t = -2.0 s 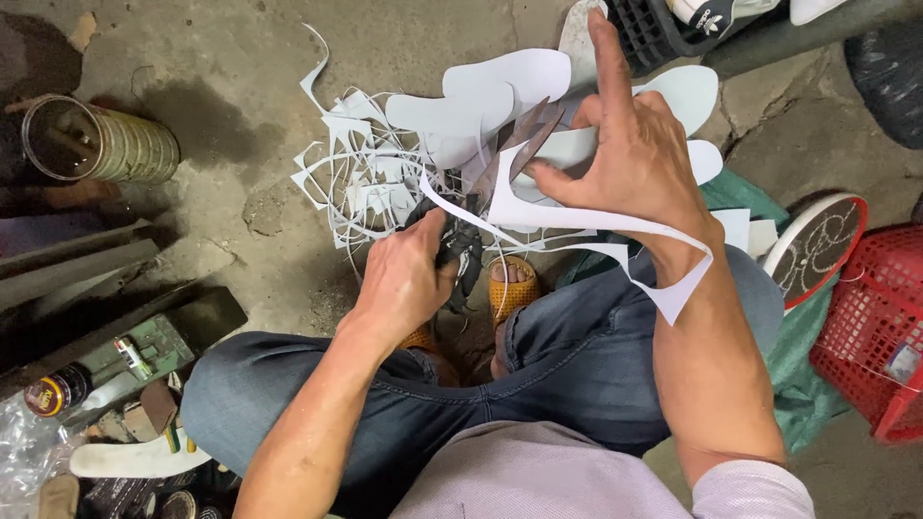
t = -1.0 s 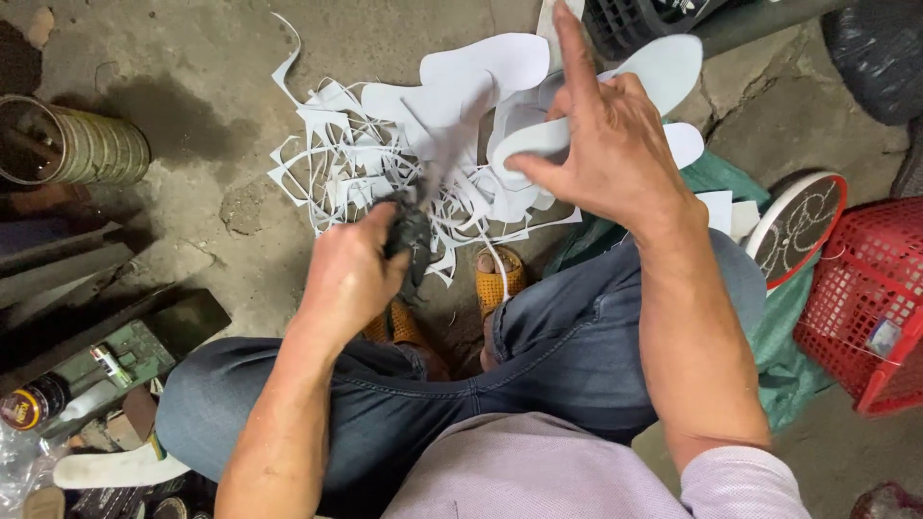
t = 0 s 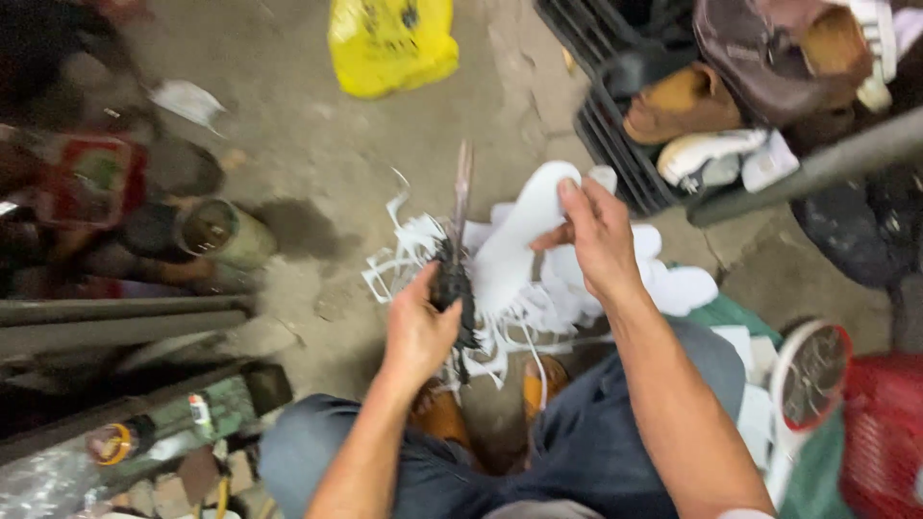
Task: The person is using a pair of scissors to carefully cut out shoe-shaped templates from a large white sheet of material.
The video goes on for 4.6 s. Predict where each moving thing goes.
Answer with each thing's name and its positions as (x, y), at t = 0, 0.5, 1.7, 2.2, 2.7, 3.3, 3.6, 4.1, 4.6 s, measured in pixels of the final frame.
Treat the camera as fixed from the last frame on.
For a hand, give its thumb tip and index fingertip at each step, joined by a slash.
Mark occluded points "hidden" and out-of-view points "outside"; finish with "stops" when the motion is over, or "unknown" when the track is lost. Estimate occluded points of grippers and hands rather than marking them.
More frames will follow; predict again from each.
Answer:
large scissors with black wrapped handles: (456, 257) (439, 256) (507, 276) (519, 275) (504, 278) (499, 277) (503, 280) stops
white shoe-shaped cutout: (519, 238) (503, 262) (583, 244) (563, 263) (539, 267) (560, 266) (565, 256) stops
left hand: (463, 303)/(441, 267) (472, 287)/(453, 268) (505, 317)/(505, 290) (511, 328)/(504, 285) (499, 331)/(493, 285) stops
right hand: (568, 183)/(558, 202) (534, 180)/(534, 220) (623, 204)/(626, 240) (594, 225)/(584, 252) (567, 233)/(557, 253) (572, 234)/(564, 246) (569, 235)/(569, 235) (559, 242)/(560, 243) (556, 245)/(560, 245)

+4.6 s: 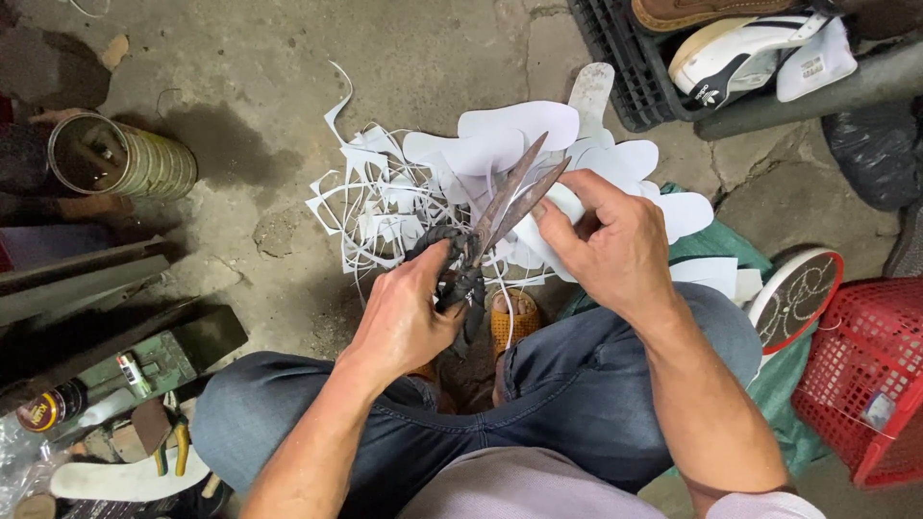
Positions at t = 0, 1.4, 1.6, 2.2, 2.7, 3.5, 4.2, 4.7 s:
large scissors with black wrapped handles: (477, 244) (478, 248) (477, 247) (474, 249) (456, 241) (472, 242) stops
white shoe-shaped cutout: (551, 222) (553, 220) (553, 219) (554, 218) (551, 209) (551, 192) (527, 218) (517, 238)
left hand: (459, 303)/(455, 249) (449, 309)/(452, 253) (445, 307)/(451, 253) (441, 307)/(449, 254) (447, 304)/(451, 257) (454, 296)/(451, 256) stops
right hand: (541, 203)/(547, 200) (550, 205)/(553, 198) (547, 204)/(553, 195) (549, 208)/(557, 193) (557, 193)/(559, 184) (590, 164)/(590, 204) (557, 182)/(569, 218) (562, 180)/(563, 218)

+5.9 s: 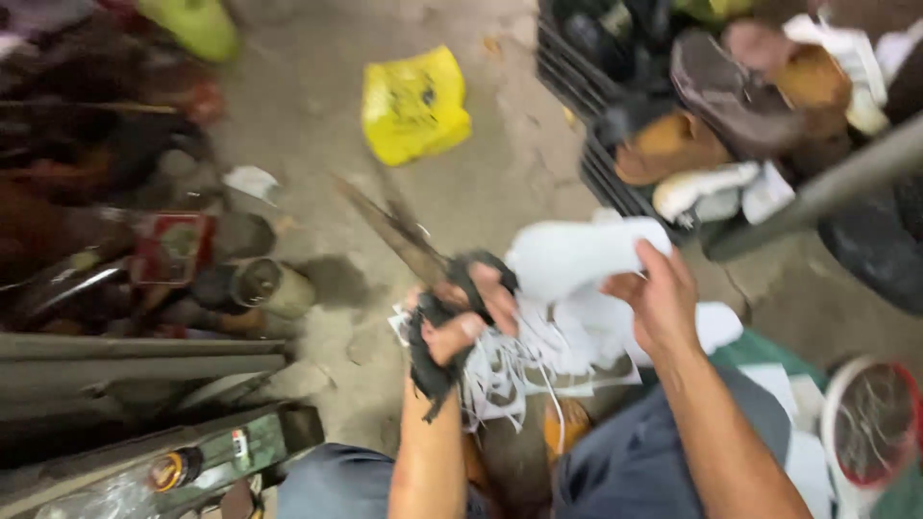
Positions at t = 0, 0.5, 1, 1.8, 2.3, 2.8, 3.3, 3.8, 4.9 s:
large scissors with black wrapped handles: (437, 280) (412, 338) (332, 339) (345, 351) (354, 359) (354, 346) (342, 355) (371, 279) (411, 261)
white shoe-shaped cutout: (588, 254) (650, 239) (713, 340) stops
white sheet with traced sole outline: hidden hidden hidden (787, 447) (787, 447) (787, 447) (784, 418) (657, 253) (492, 207)
left hand: (484, 323)/(495, 271) (452, 379)/(462, 348) (364, 359)/(360, 347) (305, 333)/(311, 324) (362, 396)/(369, 377) (368, 386)/(347, 356) (366, 390)/(361, 367) (416, 323)/(404, 290) (452, 285)/(442, 272)
right hand: (641, 245)/(642, 240) (735, 233)/(716, 237) (778, 367)/(764, 352) (689, 452)/(680, 452) (711, 449)/(729, 421) (732, 418)/(741, 422) (775, 416)/(775, 401) (765, 209)/(771, 211) (586, 209)/(587, 231)

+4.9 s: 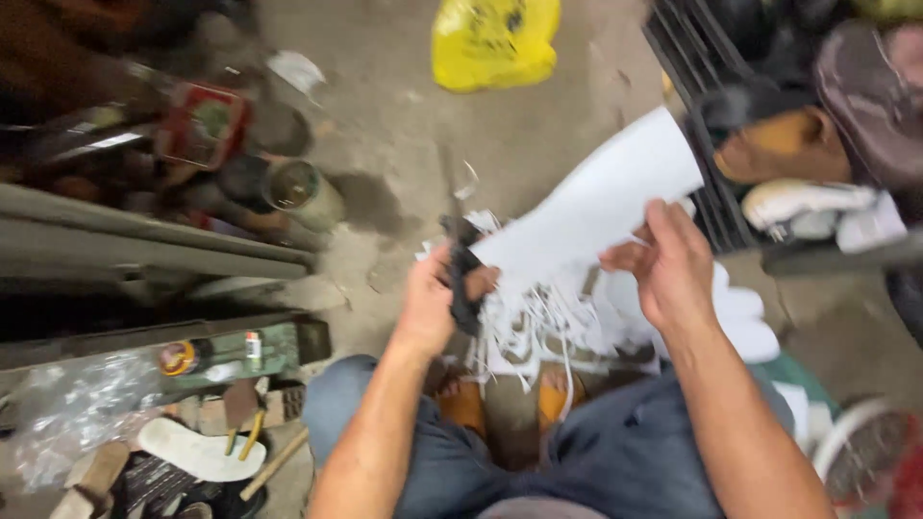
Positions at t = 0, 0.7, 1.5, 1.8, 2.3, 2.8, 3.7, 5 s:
large scissors with black wrapped handles: (457, 238) (484, 234) (527, 261) (542, 270) (539, 263) (513, 251) (522, 257) (552, 283)
white sheet with traced sole outline: (594, 199) (658, 195) (783, 188) (748, 190) (708, 228) (718, 234) (566, 267) (677, 223)
left hand: (501, 271)/(490, 255) (525, 274)/(514, 248) (541, 308)/(538, 277) (539, 322)/(531, 280) (544, 309)/(536, 281) (550, 291)/(536, 262) (491, 300)/(504, 264) (541, 333)/(536, 306)
right hand: (654, 204)/(652, 228) (599, 243)/(594, 286) (682, 218)/(648, 238) (661, 225)/(629, 244) (627, 246)/(608, 256) (625, 252)/(607, 258) (546, 300)/(560, 261) (656, 231)/(653, 263)

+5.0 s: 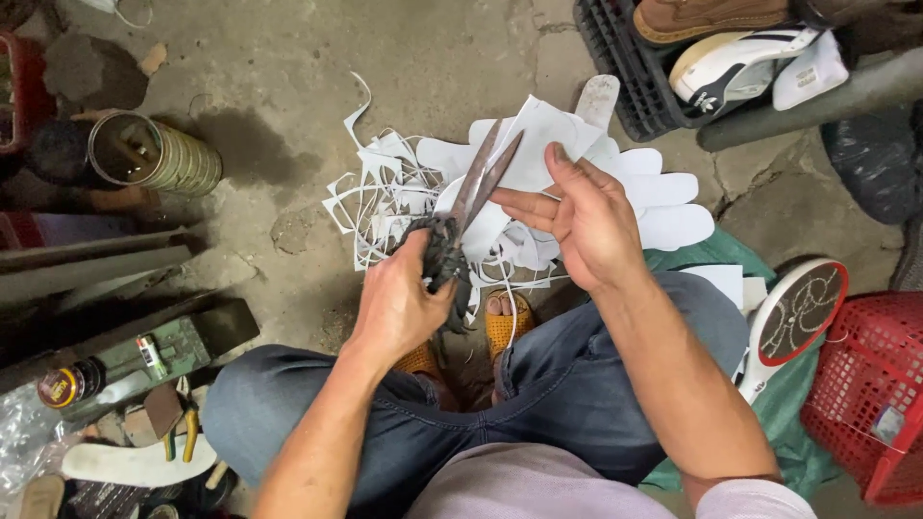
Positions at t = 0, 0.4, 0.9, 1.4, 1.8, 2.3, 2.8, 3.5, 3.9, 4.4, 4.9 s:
white sheet with traced sole outline: (522, 170) (512, 180) (510, 188) (512, 190) (515, 189) (511, 191) (511, 206) (507, 222) (532, 218) (532, 226) (546, 204)
left hand: (452, 284)/(443, 253) (461, 285)/(448, 244) (453, 284)/(446, 240) (464, 287)/(454, 237) (455, 285)/(453, 244) (460, 288)/(454, 238) (462, 280)/(450, 239) (456, 281)/(455, 239) (458, 285)/(454, 243) (463, 284)/(457, 237) (458, 287)/(455, 247)
right hand: (554, 144)/(556, 186) (538, 157)/(544, 199) (531, 159)/(538, 201) (529, 160)/(533, 196) (529, 163)/(524, 195) (517, 170)/(523, 207) (524, 172)/(519, 199) (523, 181)/(515, 207) (532, 174)/(526, 198) (528, 191)/(530, 215) (544, 178)/(554, 175)

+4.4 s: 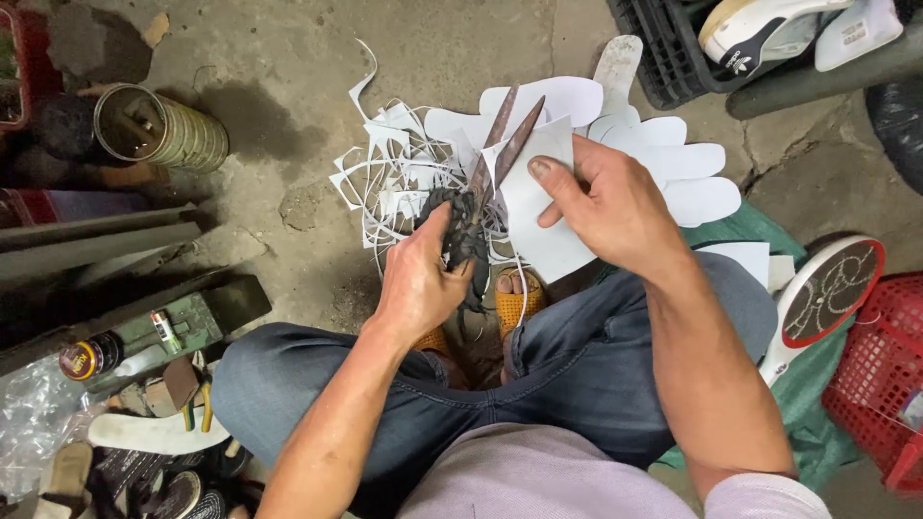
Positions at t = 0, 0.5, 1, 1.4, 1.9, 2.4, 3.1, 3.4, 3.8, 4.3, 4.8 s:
large scissors with black wrapped handles: (480, 198) (481, 204) (482, 204) (484, 206) (486, 209) (484, 211) (441, 191) (464, 207) (463, 191) (465, 199) (468, 196)
white sheet with traced sole outline: (542, 202) (558, 178) (551, 181) (552, 178) (555, 175) (553, 176) (475, 47) (579, 83) (662, 112) (657, 127) (666, 112)
left hand: (470, 263)/(464, 214) (465, 266)/(462, 224) (469, 268)/(463, 223) (462, 268)/(460, 227) (466, 277)/(457, 217) (460, 273)/(458, 223) (461, 245)/(459, 223) (479, 266)/(485, 237) (469, 267)/(456, 215) (468, 257)/(449, 202) (470, 265)/(451, 211)
right hand: (538, 163)/(540, 190) (556, 149)/(568, 146) (546, 160)/(559, 149) (549, 165)/(556, 145) (550, 169)/(561, 144) (546, 174)/(554, 146) (514, 149)/(468, 169) (561, 119)/(493, 142) (531, 153)/(528, 147) (520, 161)/(519, 158) (522, 157)/(520, 149)

